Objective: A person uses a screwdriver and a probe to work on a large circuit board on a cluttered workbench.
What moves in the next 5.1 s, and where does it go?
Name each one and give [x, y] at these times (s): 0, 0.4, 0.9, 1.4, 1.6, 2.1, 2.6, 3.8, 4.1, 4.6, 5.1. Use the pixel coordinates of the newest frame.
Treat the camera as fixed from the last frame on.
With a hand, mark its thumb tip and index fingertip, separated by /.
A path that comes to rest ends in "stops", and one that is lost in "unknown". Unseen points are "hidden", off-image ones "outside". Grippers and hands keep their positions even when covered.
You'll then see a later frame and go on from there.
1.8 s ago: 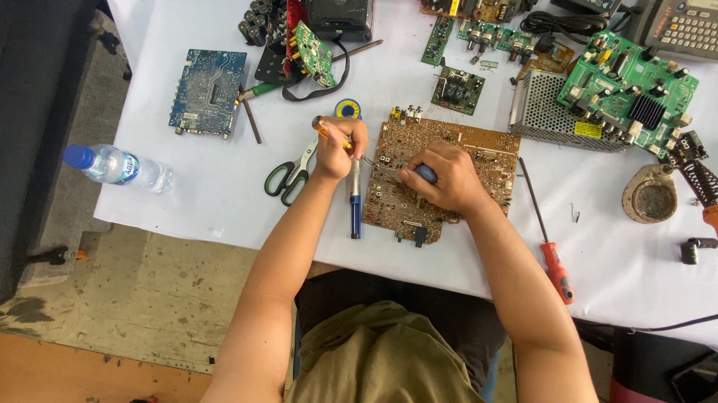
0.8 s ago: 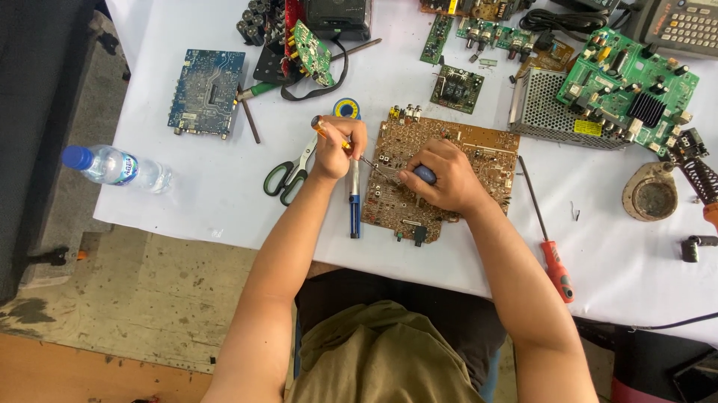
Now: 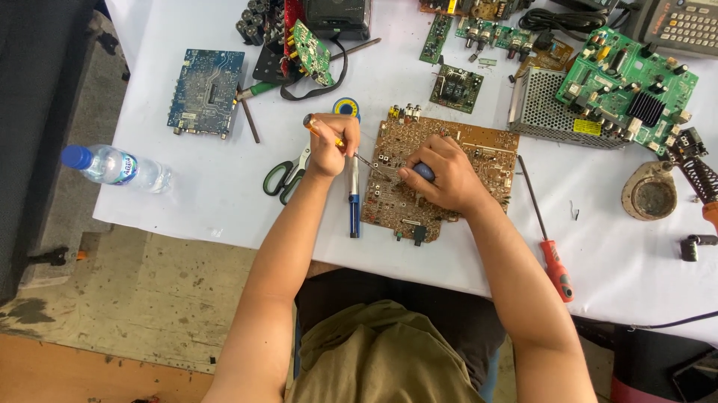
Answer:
orange-handled screwdriver: [340, 143] [341, 145] [338, 143] [340, 145] [344, 146] [345, 146] [347, 148] [346, 144] [354, 136] [363, 136] [366, 137]
blue-handled probe tool: [423, 171] [421, 171] [424, 172] [421, 177] [417, 178] [415, 179] [418, 182] [428, 178] [451, 147] [435, 137] [439, 140]
left hand: [309, 124]/[345, 158] [312, 125]/[347, 158] [307, 120]/[343, 157] [311, 121]/[344, 160] [318, 123]/[348, 162] [318, 120]/[349, 161] [322, 120]/[352, 164] [314, 116]/[353, 159] [340, 126]/[365, 145] [376, 138]/[377, 138] [373, 149]/[382, 139]
right hand: [402, 171]/[412, 169] [400, 173]/[409, 169] [402, 170]/[413, 169] [400, 182]/[407, 177] [397, 184]/[404, 179] [395, 185]/[402, 180] [396, 187]/[404, 185] [408, 182]/[419, 183] [432, 139]/[440, 141] [419, 140]/[433, 128] [422, 141]/[434, 130]

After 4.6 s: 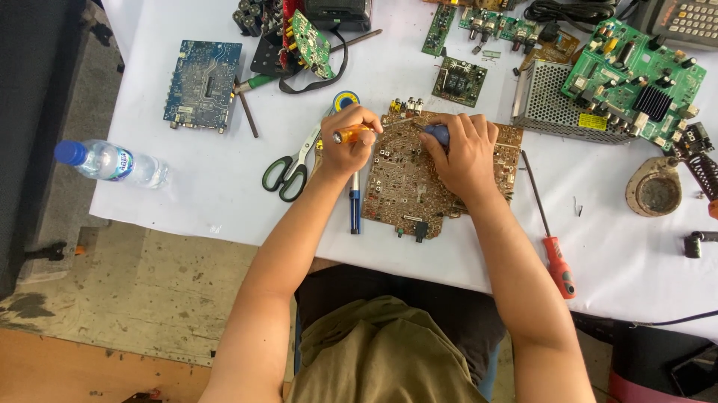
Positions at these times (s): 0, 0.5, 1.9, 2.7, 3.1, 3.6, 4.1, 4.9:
orange-handled screwdriver: [365, 132] [368, 133] [375, 137] [385, 143] [390, 146] [391, 147] [390, 146] [382, 142]
blue-handled probe tool: [438, 133] [442, 136] [463, 135] [488, 131] [491, 130] [488, 131] [492, 132] [499, 130]
left hand: [378, 135]/[378, 134] [376, 146]/[384, 135] [389, 148]/[389, 139] [390, 161]/[400, 144] [393, 165]/[403, 149] [395, 166]/[403, 152] [392, 164]/[402, 150] [380, 151]/[397, 143]
right hand: [421, 136]/[436, 124] [425, 137]/[437, 126] [446, 131]/[451, 129] [475, 123]/[480, 126] [483, 126]/[485, 130] [479, 129]/[482, 133] [486, 132]/[491, 136] [493, 131]/[499, 134]

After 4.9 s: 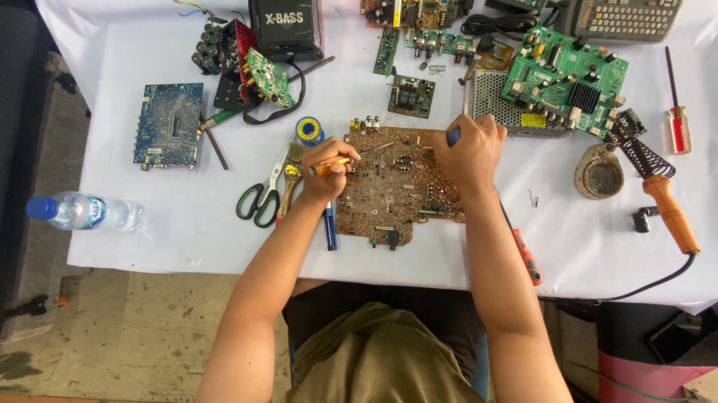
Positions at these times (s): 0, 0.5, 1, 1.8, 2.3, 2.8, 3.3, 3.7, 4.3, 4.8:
orange-handled screwdriver: [343, 161] [344, 163] [351, 161] [374, 159] [375, 161] [377, 163] [379, 163] stops
left hand: [340, 170]/[358, 160] [342, 172]/[359, 162] [345, 171]/[367, 166] [390, 148]/[390, 164] [391, 155]/[391, 167] [392, 157]/[393, 168] [390, 164]/[396, 170] [394, 165]/[401, 169] [393, 164]/[400, 172] [396, 160]/[399, 171]
right hand: [448, 138]/[454, 140] [441, 139]/[448, 140] [446, 135]/[464, 111] [447, 120]/[457, 130] [436, 132]/[445, 140] [436, 134]/[446, 141] [447, 136]/[455, 141] [452, 137]/[460, 143] stops

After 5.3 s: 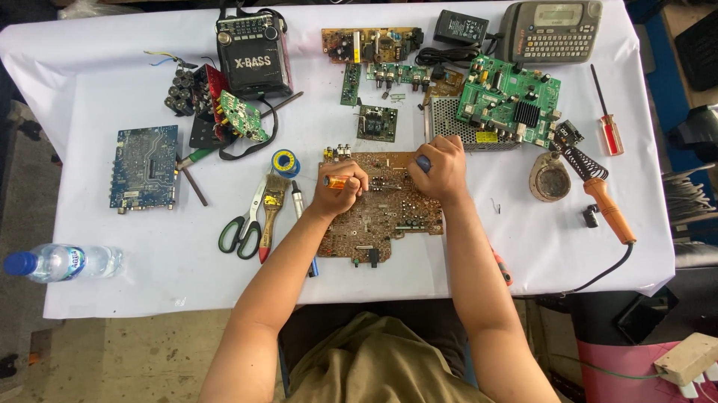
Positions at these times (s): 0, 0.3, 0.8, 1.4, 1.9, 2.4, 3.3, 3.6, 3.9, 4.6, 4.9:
blue-handled probe tool: [423, 163] [421, 165] [415, 169] [419, 169] [418, 168] [416, 170] [411, 175] stops
right hand: [415, 160]/[420, 162] [411, 163]/[417, 165] [404, 166]/[413, 169] [409, 166]/[417, 169] [407, 166]/[415, 168] [406, 167]/[413, 170] [400, 175]/[408, 177] [395, 183]/[403, 184] [395, 179]/[404, 181] stops

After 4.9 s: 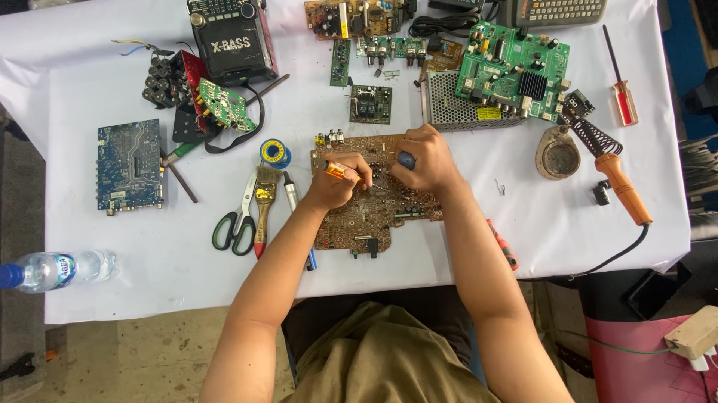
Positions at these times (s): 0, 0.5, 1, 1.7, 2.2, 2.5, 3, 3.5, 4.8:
blue-handled probe tool: [406, 160] [409, 157] [408, 159] [407, 160] [407, 161] [409, 160] [409, 161] [456, 191] [443, 190]
right hand: [394, 162]/[401, 165] [398, 159]/[404, 160] [397, 161]/[404, 162] [392, 165]/[404, 167] [393, 166]/[404, 168] [396, 166]/[406, 168] [397, 168]/[408, 169] [434, 178]/[443, 186] [429, 193]/[424, 177]

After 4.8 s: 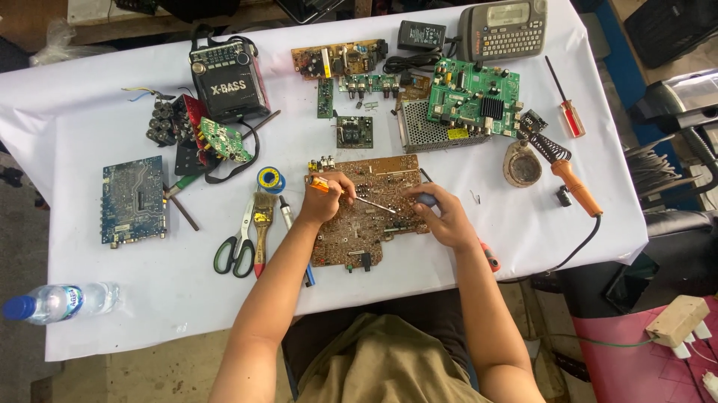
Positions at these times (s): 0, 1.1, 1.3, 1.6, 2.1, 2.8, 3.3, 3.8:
orange-handled screwdriver: [339, 191] [308, 240] [304, 251] [299, 250] [304, 254] [303, 254] [302, 251] [328, 251]
left hand: [335, 186]/[354, 199] [288, 251]/[325, 239] [286, 273]/[315, 247] [290, 271]/[308, 245] [302, 269]/[317, 247] [303, 273]/[317, 247] [297, 271]/[313, 246] [339, 263]/[340, 245]
right hand: [414, 203]/[408, 190] [423, 206]/[417, 192] [428, 202]/[419, 190] [422, 207]/[422, 194] [425, 206]/[418, 193] [415, 212]/[415, 197] [436, 200]/[420, 190] [418, 207]/[422, 191]

